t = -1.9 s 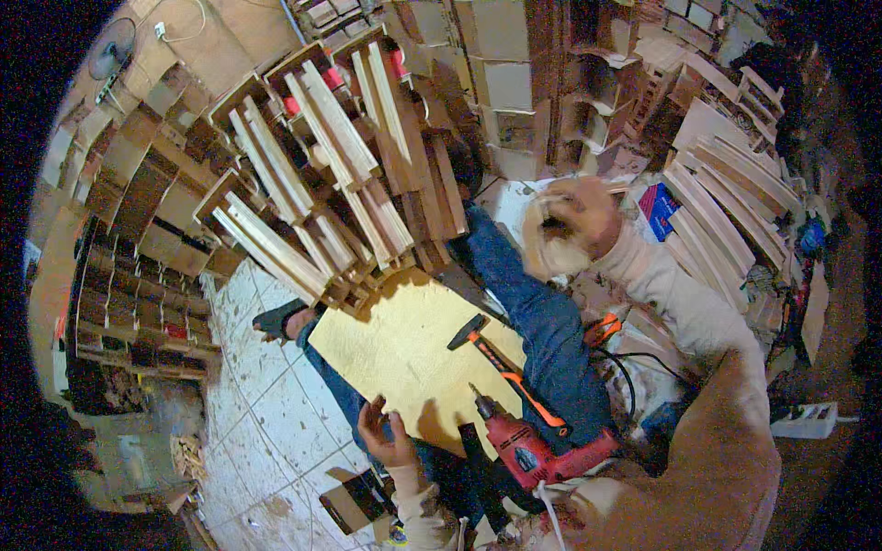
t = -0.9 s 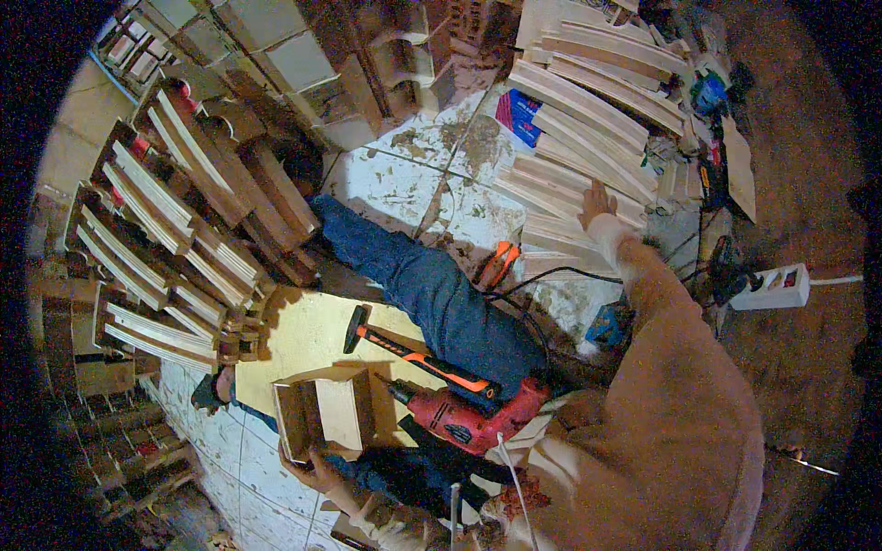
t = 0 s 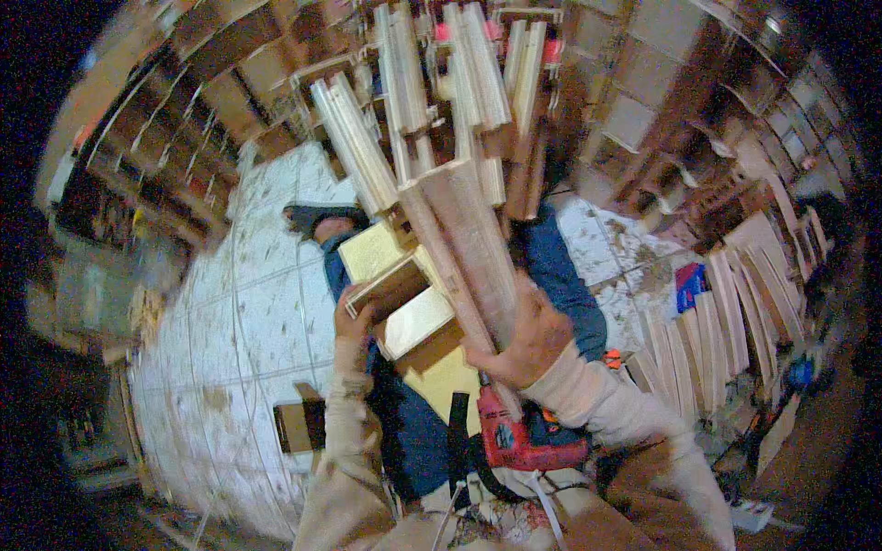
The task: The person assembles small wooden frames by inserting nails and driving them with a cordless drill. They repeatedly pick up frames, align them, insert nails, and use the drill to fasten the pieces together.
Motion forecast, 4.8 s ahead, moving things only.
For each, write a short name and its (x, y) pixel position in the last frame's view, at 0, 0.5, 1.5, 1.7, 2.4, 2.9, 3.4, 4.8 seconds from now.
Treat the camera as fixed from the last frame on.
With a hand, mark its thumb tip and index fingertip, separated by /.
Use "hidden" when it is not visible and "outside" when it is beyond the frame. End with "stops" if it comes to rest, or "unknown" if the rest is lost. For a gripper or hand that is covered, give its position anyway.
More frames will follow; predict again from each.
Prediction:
small plywood box frame: (405, 306) (407, 320) (414, 333) stops
curved wooden channel rail: (466, 269) (441, 381) (448, 396) stops
red power drill: (513, 434) (513, 434) (510, 399) (517, 408) (528, 399) (566, 379) (561, 393) (450, 360)
small black screw: hidden hidden hidden hidden hidden hidden (440, 339) (427, 355)
left hand: (374, 304)/(370, 289) (381, 321)/(383, 300) (389, 341)/(389, 315) (362, 355)/(348, 315) (385, 429)/(381, 417) (354, 426)/(341, 417) (394, 357)/(405, 350) (407, 355)/(441, 329)
right hand: (478, 344)/(521, 271) (422, 412)/(459, 357) (508, 421)/(529, 376) (517, 418)/(532, 369) (529, 424)/(547, 365) (569, 388)/(577, 347) (517, 440)/(540, 349) (385, 418)/(443, 325)

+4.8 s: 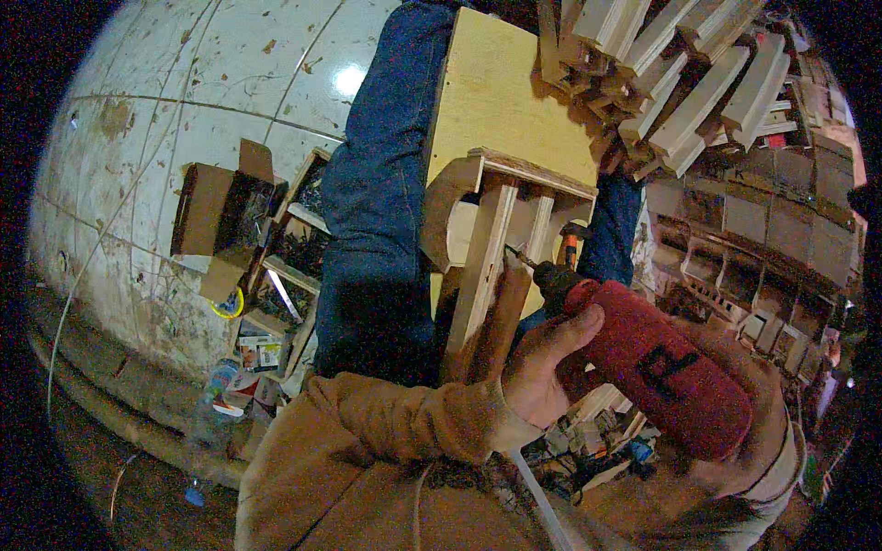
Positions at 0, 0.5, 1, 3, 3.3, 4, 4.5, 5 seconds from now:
small plywood box frame: (513, 200) (523, 196) (497, 203) (498, 193) (495, 189) (491, 194) (492, 199) (501, 193)
curved wooden channel rail: (493, 282) (493, 291) (473, 293) (473, 285) (459, 281) (465, 285) (504, 298) (485, 276)
red power drill: (648, 361) (636, 372) (629, 359) (544, 339) (547, 347) stops
left hand: (591, 301)/(625, 288) (514, 207)/(473, 119) (495, 211)/(494, 172) (489, 193)/(483, 157) (490, 191)/(484, 158) (487, 202)/(487, 164) (475, 190)/(485, 161) (495, 185)/(493, 151)
right hand: (670, 479)/(682, 331) (634, 469)/(662, 351) (601, 412)/(626, 358) (491, 311)/(489, 320) (475, 307)/(480, 296) (450, 317)/(519, 278) (491, 351)/(510, 294) (452, 321)/(531, 268)

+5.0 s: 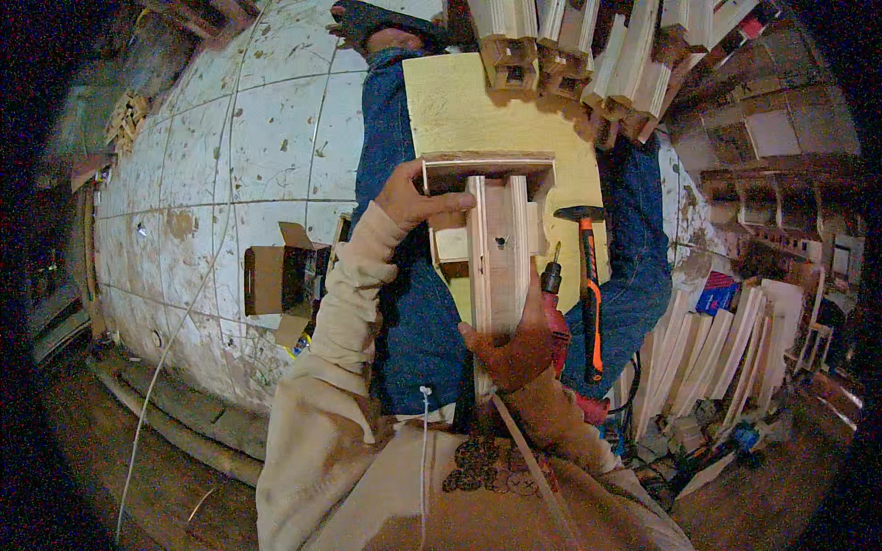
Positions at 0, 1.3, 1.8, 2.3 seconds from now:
curved wooden channel rail: (500, 282) (487, 290) stops
left hand: (467, 199)/(465, 170) (459, 206)/(459, 186) (455, 216)/(454, 192) (471, 219)/(467, 193)

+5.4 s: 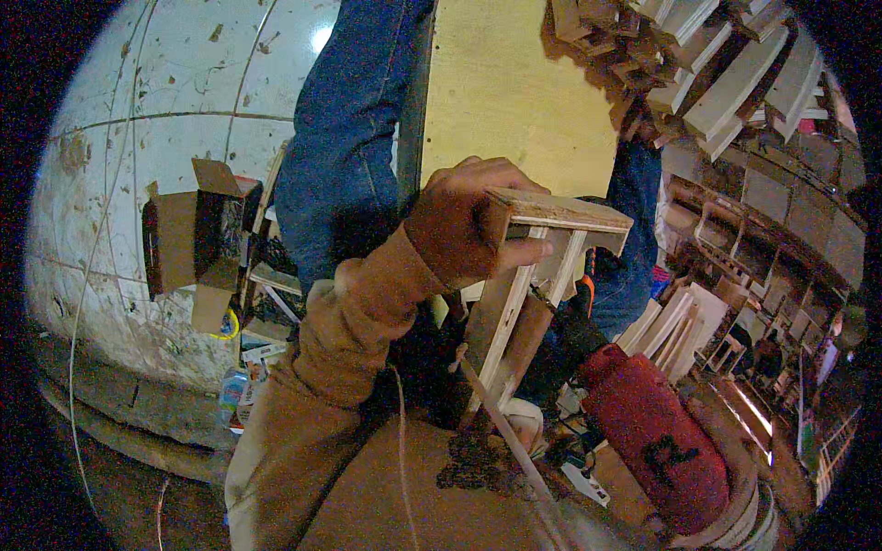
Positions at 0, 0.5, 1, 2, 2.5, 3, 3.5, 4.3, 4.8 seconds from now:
small plywood box frame: (554, 231) (554, 225) (533, 218) (511, 196) (721, 127) (787, 215) (781, 367) (805, 378) (800, 409)
curved wooden channel rail: (510, 324) (515, 322) (508, 317) (489, 309) (628, 243) (584, 222) (673, 437) (690, 449) (691, 470)
orange and black hammer: (587, 292) (587, 292) (587, 292) (587, 292) (587, 292) (587, 292) (578, 252) (782, 487) hidden
thin metal nail: hidden hidden hidden hidden hidden hidden (846, 364) (816, 382) (797, 416)
left hand: (539, 249)/(536, 208) (543, 249)/(534, 201) (504, 216)/(487, 167) (228, 205)/(219, 194) (218, 219)/(211, 207) unknown

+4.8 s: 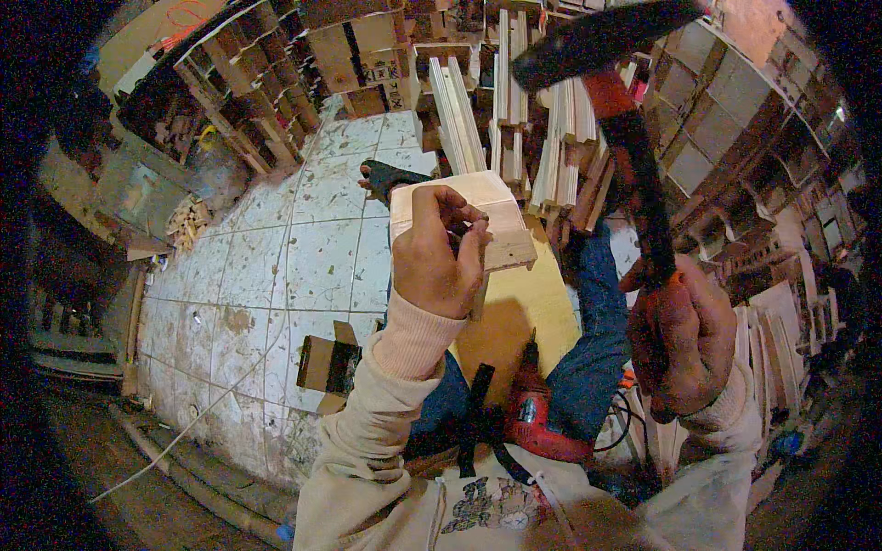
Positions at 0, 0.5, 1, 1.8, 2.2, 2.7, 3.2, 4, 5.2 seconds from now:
small plywood box frame: (485, 220) (476, 221) (471, 225) (491, 219) (508, 208) (529, 192) outside (456, 7) (505, 8)
curved wooden channel rail: (478, 296) (473, 295) (469, 301) (478, 295) (494, 296) (514, 297) (440, 65) (470, 75) (505, 67)
orange and black hammer: (637, 165) (795, 261) (805, 278) (785, 229) (572, 284) (552, 343) stops
left hand: (479, 222)/(455, 203) (444, 221)/(433, 170) (438, 228)/(435, 177) (432, 237)/(435, 172) (514, 269)/(481, 202) (460, 210)/(447, 179) (420, 322)/(387, 312) (430, 347)/(411, 324) (734, 411)/(780, 328)
right hand: (655, 286)/(621, 299) (779, 265)/(732, 263) (616, 285)/(623, 298) (670, 302)/(646, 305) (578, 318)/(587, 325) (500, 357)/(538, 325) (441, 117)/(475, 81) (461, 135)/(475, 118) (765, 180)/(766, 195)

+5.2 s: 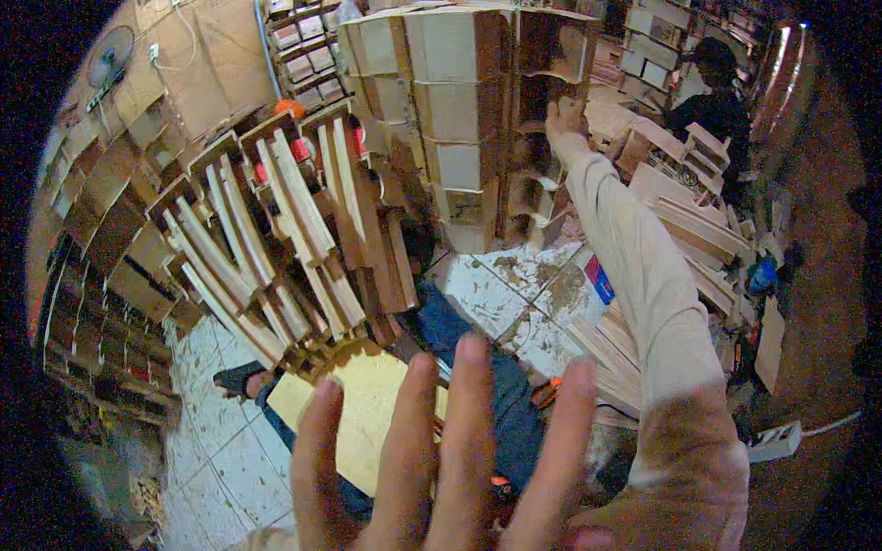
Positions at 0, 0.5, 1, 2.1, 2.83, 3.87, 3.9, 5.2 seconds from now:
red power drill: (473, 494) (473, 494) (473, 494) (473, 494) (473, 494) (473, 494) (473, 494) (479, 471)
small plywood box frame: (558, 48) (557, 48) (544, 60) (359, 462) (357, 454) (344, 443) (343, 442) (360, 450)
curved wooden channel rail: hidden hidden hidden (646, 269) (583, 286) (381, 483) (385, 484) (431, 481)
left hand: (594, 520)/(602, 409) (419, 495)/(394, 440) (414, 458)/(385, 406) (315, 471)/(300, 457) (327, 467)/(317, 459) (314, 455)/(302, 447) (314, 454)/(302, 446) (304, 517)/(285, 505)
right hand: (545, 102)/(558, 113) (560, 78)/(554, 80) (552, 113)/(534, 129) (673, 305)/(683, 286) (614, 229)/(644, 205) (378, 513)/(368, 462) (383, 517)/(375, 463) (493, 482)/(474, 462)

